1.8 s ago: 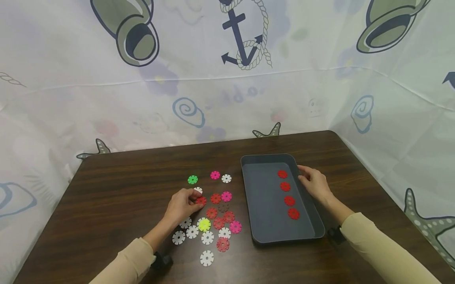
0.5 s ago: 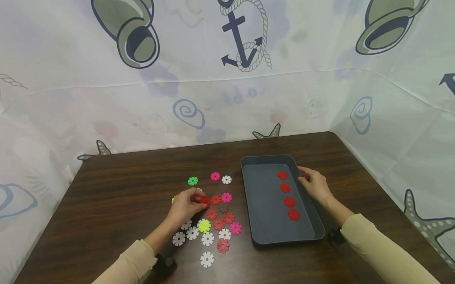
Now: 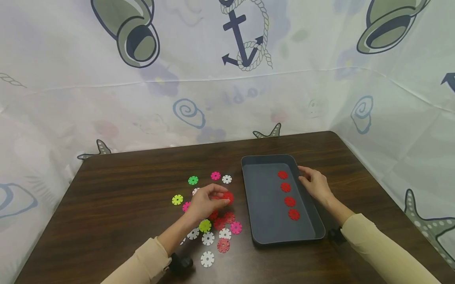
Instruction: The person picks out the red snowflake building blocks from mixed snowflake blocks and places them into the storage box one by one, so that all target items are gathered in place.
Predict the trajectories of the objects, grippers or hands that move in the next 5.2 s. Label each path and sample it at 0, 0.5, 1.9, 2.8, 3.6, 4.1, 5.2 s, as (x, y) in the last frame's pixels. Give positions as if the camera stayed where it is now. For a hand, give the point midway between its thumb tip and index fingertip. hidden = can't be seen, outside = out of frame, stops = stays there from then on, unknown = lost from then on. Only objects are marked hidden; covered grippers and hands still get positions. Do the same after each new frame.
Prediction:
red snowflake block: (227, 198) (274, 205) (297, 227) stops
left hand: (223, 197) (269, 204) (292, 225) (293, 221) (258, 193) (224, 188) (212, 197)

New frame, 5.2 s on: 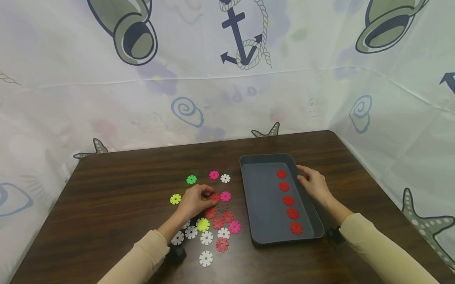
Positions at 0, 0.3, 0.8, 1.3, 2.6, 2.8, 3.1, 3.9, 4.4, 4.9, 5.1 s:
red snowflake block: (215, 198) (215, 198) (214, 198) (214, 198) (223, 187) (232, 182) (251, 173) (268, 169) (265, 172) stops
left hand: (210, 197) (210, 197) (210, 197) (209, 198) (218, 188) (227, 181) (245, 173) (262, 168) (259, 170) stops

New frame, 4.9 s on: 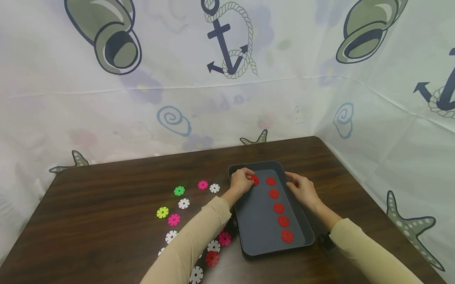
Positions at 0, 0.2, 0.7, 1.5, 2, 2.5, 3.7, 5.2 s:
red snowflake block: (200, 225) (200, 225) (200, 225) (200, 225) (200, 225) (200, 225) (203, 215) (259, 189)
left hand: (248, 178) (247, 178) (249, 172) (213, 188) (196, 219) (196, 225) (198, 213) (253, 187)

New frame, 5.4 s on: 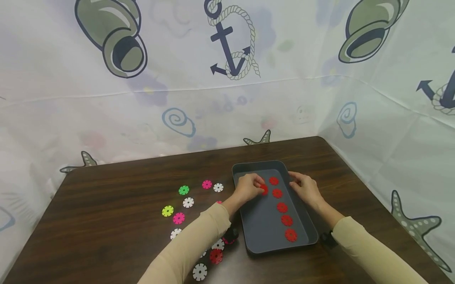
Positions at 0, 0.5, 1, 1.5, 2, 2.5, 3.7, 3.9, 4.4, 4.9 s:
left hand: (257, 188) (256, 190) (255, 189) (259, 183) (232, 194) (211, 219) (206, 234) (206, 234) (209, 236) (211, 231)

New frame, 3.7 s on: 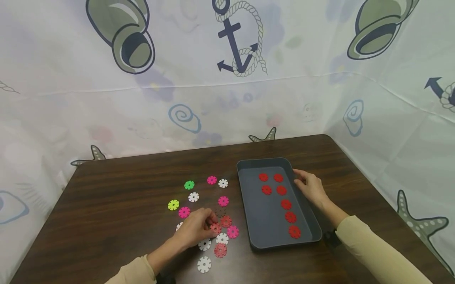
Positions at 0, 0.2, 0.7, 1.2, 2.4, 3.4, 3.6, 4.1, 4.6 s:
red snowflake block: (215, 229) (215, 228) (221, 232) (223, 227) (274, 197) (275, 203) stops
left hand: (211, 228) (211, 228) (214, 231) (216, 225) (267, 195) (268, 200) (267, 200) (268, 198) (271, 196)

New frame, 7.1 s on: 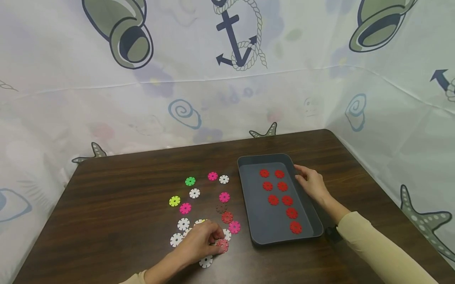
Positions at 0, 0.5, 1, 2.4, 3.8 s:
red snowflake block: (222, 245) (222, 246) (227, 236) (277, 210) (276, 214)
left hand: (218, 244) (216, 245) (221, 233) (272, 208) (269, 212)

